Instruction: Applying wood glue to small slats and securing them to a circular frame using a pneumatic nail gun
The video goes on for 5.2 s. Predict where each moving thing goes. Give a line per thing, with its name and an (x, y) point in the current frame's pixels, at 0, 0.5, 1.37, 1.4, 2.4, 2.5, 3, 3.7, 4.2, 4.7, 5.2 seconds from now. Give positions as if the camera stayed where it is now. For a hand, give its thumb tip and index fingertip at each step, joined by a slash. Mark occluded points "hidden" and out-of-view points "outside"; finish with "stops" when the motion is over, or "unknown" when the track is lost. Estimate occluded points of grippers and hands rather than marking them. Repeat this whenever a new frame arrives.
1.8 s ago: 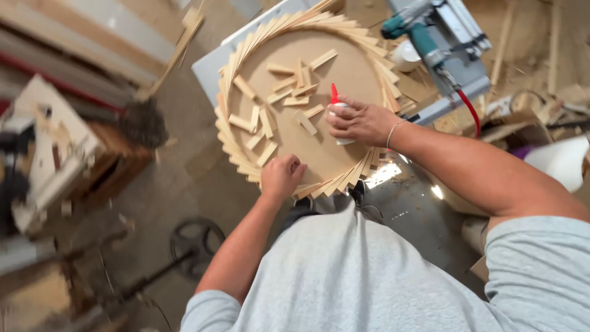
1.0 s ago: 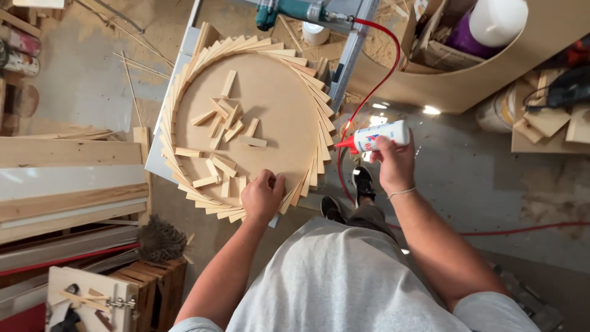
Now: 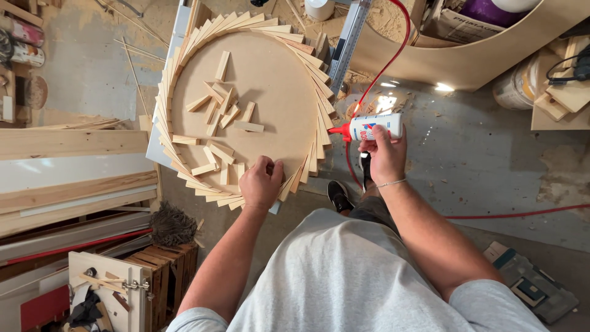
white glue bottle with red nozzle: (372, 127) (361, 145) (355, 155) (357, 155) (361, 149) (362, 149) (389, 130) (379, 127) (326, 164) (268, 130) (280, 124)
left hand: (281, 164)/(270, 168) (281, 165)/(271, 168) (281, 165)/(271, 169) (282, 166)/(271, 170) (282, 166)/(271, 170) (281, 165)/(271, 169) (282, 165)/(272, 169) (283, 166)/(276, 166) (350, 179)/(335, 135) (292, 133)/(268, 119) (292, 135)/(276, 120)
right hand: (377, 125)/(383, 123) (348, 153)/(370, 134) (347, 168)/(364, 145) (348, 167)/(366, 144) (350, 159)/(369, 137) (352, 160)/(372, 138) (397, 129)/(398, 126) (399, 122)/(380, 128) (349, 150)/(328, 152) (333, 177)/(327, 176) (329, 152)/(327, 155)

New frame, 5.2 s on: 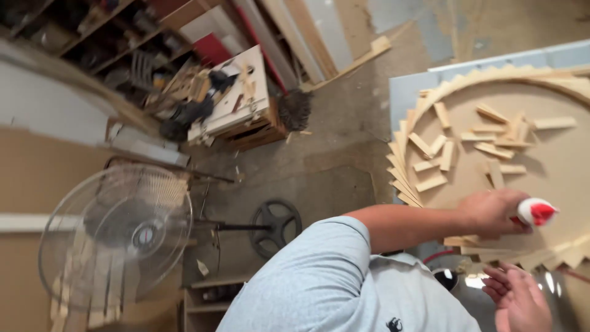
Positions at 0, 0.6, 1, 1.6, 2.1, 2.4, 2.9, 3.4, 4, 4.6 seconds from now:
right hand: (511, 269)/(502, 266) (530, 245)/(525, 242) (561, 284)/(558, 278) (532, 303)/(552, 283) (574, 296)/(558, 271) (568, 297)/(552, 272) (560, 295)/(569, 272) (570, 292)/(571, 269) (559, 301)/(556, 276) (563, 305)/(548, 275)

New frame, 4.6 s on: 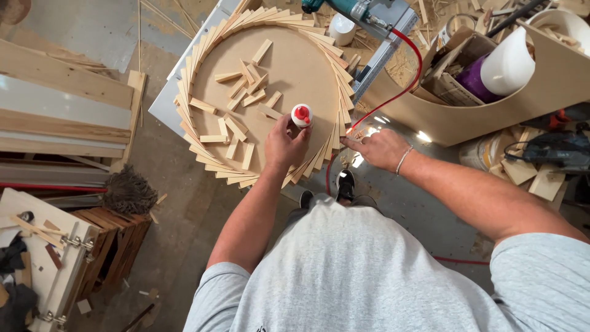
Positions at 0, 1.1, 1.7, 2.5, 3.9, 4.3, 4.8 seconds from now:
right hand: (365, 147)/(345, 140) (356, 141)/(351, 123) (377, 126)/(352, 124) (378, 118)/(366, 110) (359, 147)/(359, 138) (360, 146)/(351, 130) (364, 142)/(353, 127)

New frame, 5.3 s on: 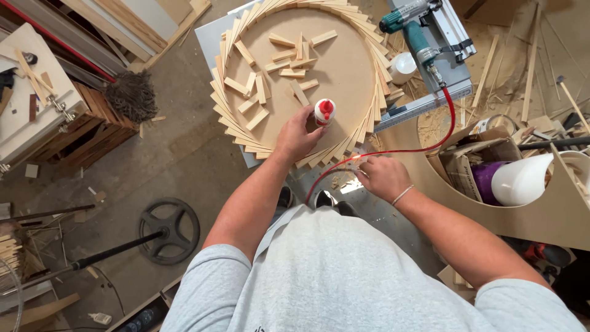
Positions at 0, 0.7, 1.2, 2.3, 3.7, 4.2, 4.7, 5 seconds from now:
white glue bottle with red nozzle: (324, 112) (324, 112) (323, 112) (322, 107) (388, 199) (338, 177) stops
left hand: (327, 132)/(319, 109) (327, 131)/(318, 109) (326, 130)/(318, 109) (320, 126)/(318, 103) (295, 168)/(304, 143) (288, 166)/(300, 141) stops
right hand: (358, 174)/(363, 169) (377, 152)/(373, 140) (364, 157)/(368, 144) (341, 181)/(347, 164) (373, 192)/(401, 196) (324, 186)/(334, 172) stops

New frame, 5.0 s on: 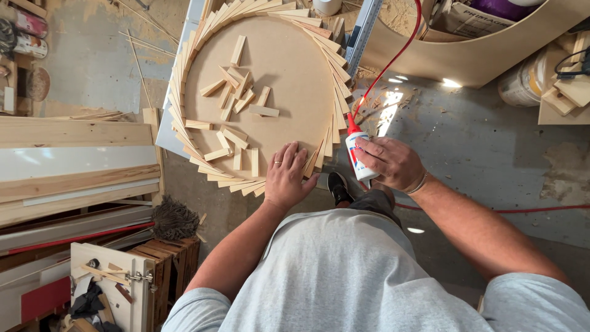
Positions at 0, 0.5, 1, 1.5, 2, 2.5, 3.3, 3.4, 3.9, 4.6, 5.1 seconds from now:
white glue bottle with red nozzle: (360, 152) (359, 153) (358, 154) (359, 153) (359, 154) (357, 154) (354, 168) stops
right hand: (359, 168)/(352, 154) (359, 166)/(350, 153) (359, 166)/(351, 154) (362, 167)/(351, 155) (362, 168)/(351, 155) (361, 165)/(349, 155) (359, 181)/(350, 174) (359, 181)/(348, 174) (359, 181)/(349, 173) (358, 180)/(350, 172) (355, 179)/(345, 168)

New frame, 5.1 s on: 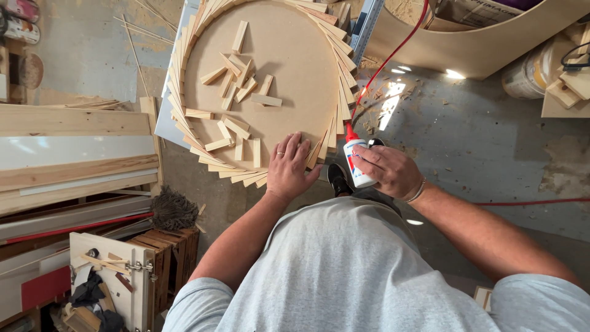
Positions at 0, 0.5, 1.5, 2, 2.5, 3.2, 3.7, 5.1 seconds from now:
white glue bottle with red nozzle: (359, 160) (381, 137) (378, 139) (382, 139) (376, 146) (368, 153) (394, 142) (381, 145)
right hand: (359, 170)/(349, 158) (372, 145)/(385, 126) (368, 148)/(383, 125) (375, 149)/(389, 126) (364, 159)/(384, 133) (358, 168)/(372, 140) (402, 144)/(402, 137) (386, 148)/(394, 140)

